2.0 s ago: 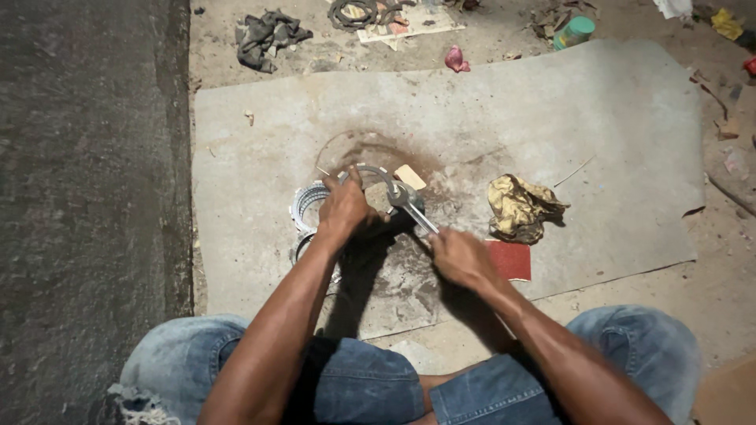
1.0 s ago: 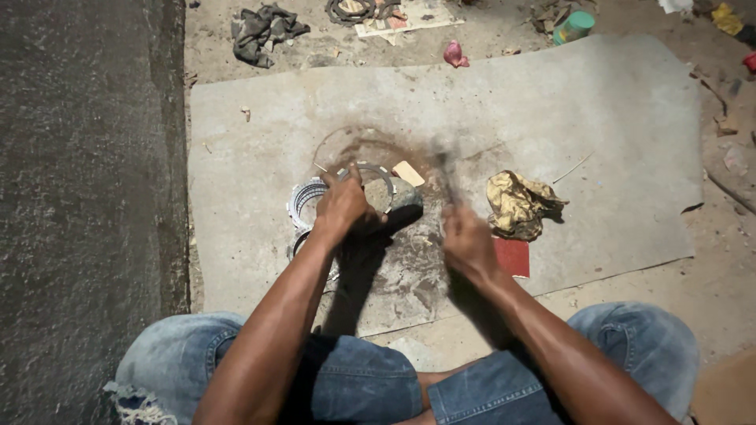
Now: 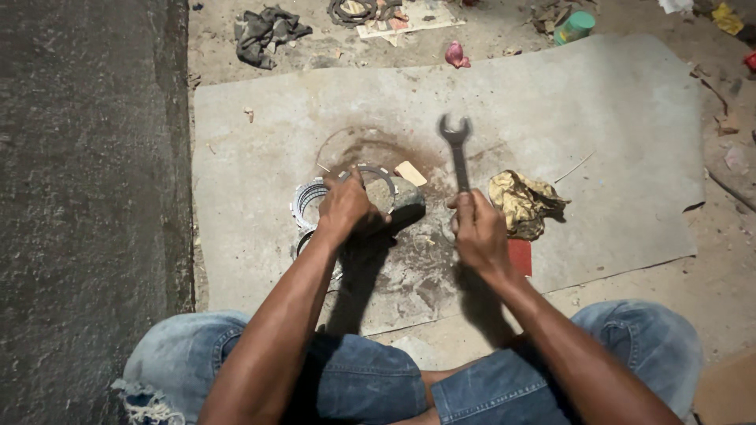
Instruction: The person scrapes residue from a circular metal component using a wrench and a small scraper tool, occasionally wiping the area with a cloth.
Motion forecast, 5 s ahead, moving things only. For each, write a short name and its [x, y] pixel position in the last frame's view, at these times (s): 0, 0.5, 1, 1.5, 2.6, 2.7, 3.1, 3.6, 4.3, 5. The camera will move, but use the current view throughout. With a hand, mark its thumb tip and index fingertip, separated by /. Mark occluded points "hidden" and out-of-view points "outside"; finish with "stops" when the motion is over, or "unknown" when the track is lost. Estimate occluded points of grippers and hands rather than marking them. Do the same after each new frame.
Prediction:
open-end steel wrench: [461, 171] [426, 211] [447, 183] [443, 202] [423, 212] [433, 193] [446, 181] [422, 213] [428, 197] [437, 206]
right hand: [463, 199]/[451, 210] [435, 228]/[444, 248] [459, 210]/[451, 230] [440, 216]/[440, 226] [433, 229]/[445, 250] [443, 210]/[445, 230] [452, 206]/[446, 221] [432, 228]/[443, 245] [438, 215]/[442, 233] [436, 225]/[437, 219]

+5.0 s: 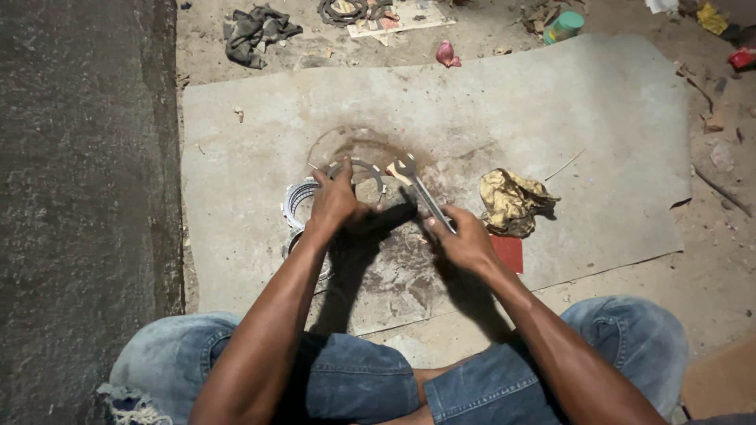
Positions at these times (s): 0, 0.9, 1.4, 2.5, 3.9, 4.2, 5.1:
open-end steel wrench: [430, 203] [408, 215] [446, 171] [443, 172] [439, 179] [439, 177] [420, 191]
left hand: [378, 213]/[340, 157] [376, 215]/[324, 162] stops
right hand: [429, 222]/[431, 216] [428, 225]/[428, 238] [454, 202]/[444, 213] [443, 201]/[439, 216] [441, 206]/[435, 222] [441, 203]/[436, 218] [427, 207]/[427, 222]

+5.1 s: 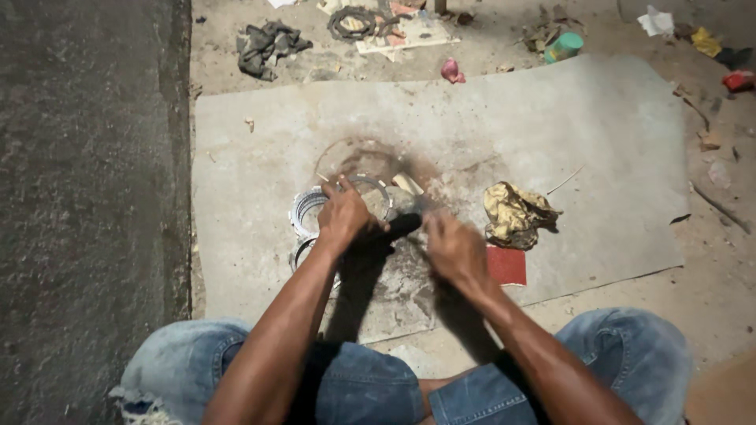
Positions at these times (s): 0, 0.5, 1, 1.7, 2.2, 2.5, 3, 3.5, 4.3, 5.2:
open-end steel wrench: [425, 203] [453, 195] [422, 216] [437, 207] [449, 188] [445, 186] [415, 221] [438, 188] [440, 208] [440, 198]
left hand: [382, 224]/[335, 176] [373, 219]/[336, 176] [378, 220]/[334, 173] [379, 224]/[333, 175] [378, 223]/[334, 176] [377, 222]/[334, 176] [382, 225]/[334, 176] [383, 226]/[333, 177] [381, 235]/[346, 173] [366, 213]/[338, 170]
right hand: [433, 218]/[432, 233] [447, 217]/[443, 223] [430, 228]/[431, 240] [447, 219]/[445, 228] [449, 214]/[440, 221] [445, 214]/[438, 218] [421, 236]/[429, 255] [441, 216]/[434, 225] [442, 224]/[443, 217] [446, 222]/[438, 222]

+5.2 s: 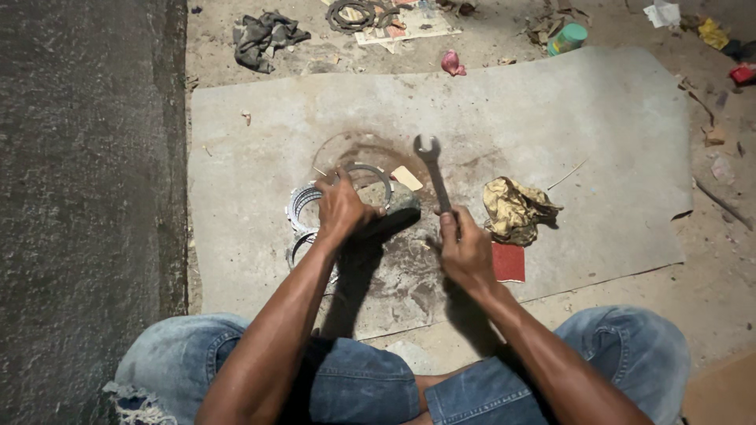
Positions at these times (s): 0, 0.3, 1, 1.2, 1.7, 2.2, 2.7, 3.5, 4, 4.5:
open-end steel wrench: [441, 191] [432, 191] [426, 204] [442, 199] [438, 201] [474, 170] [420, 214] [434, 190] [437, 197] [431, 200]
left hand: [366, 206]/[337, 161] [375, 209]/[334, 163] stops
right hand: [446, 216]/[438, 216] [443, 213]/[434, 216] [440, 222]/[437, 237] [441, 224]/[432, 223] [446, 218]/[447, 231] [467, 195]/[452, 198] [428, 229]/[430, 244] [444, 212]/[444, 225] [439, 221]/[433, 227] [446, 217]/[441, 231]

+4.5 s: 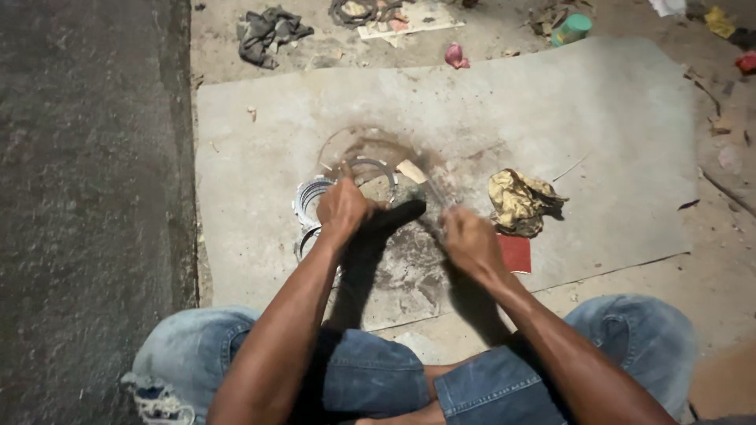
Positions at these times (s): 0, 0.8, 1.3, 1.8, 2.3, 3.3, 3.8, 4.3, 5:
open-end steel wrench: [436, 196] [457, 175] [423, 209] [447, 183] [425, 200] [431, 192] [419, 211] [435, 198] [436, 194]
left hand: [385, 208]/[339, 162] [387, 207]/[339, 160] [385, 205]/[343, 162] [386, 210]/[341, 163] [383, 208]/[341, 159] [385, 210]/[343, 163] [390, 206]/[341, 158] [388, 209]/[342, 163] [364, 205]/[332, 156]
right hand: [451, 213]/[446, 227] [458, 205]/[451, 222] [434, 224]/[444, 243] [453, 208]/[450, 228] [437, 214]/[441, 231] [442, 206]/[445, 227] [429, 226]/[441, 250] [440, 215]/[441, 234] [444, 216]/[441, 216]

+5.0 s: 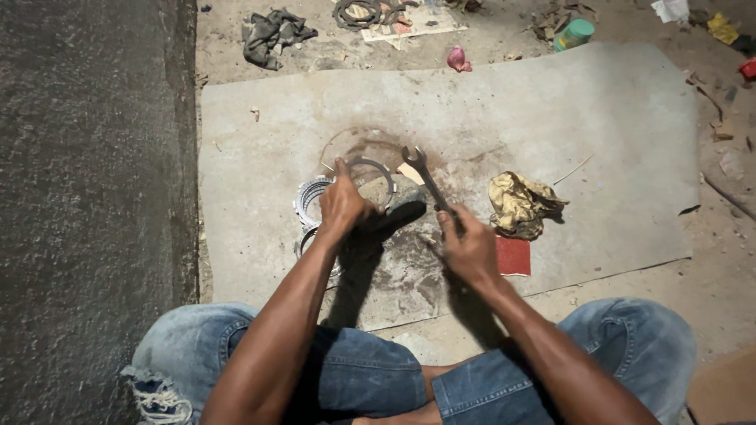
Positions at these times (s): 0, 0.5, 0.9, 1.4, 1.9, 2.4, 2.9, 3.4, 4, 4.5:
open-end steel wrench: [437, 196] [418, 217] [422, 217] [448, 183] [470, 191] [428, 214] [461, 167] [438, 209] [464, 175] [422, 215]
right hand: [445, 218]/[442, 218] [428, 235]/[431, 245] [431, 233]/[434, 244] [461, 206]/[452, 217] [460, 214]/[452, 224] [432, 225]/[438, 238] [466, 200]/[454, 205] [440, 229]/[442, 216] [463, 207]/[454, 220] [428, 231]/[436, 251]

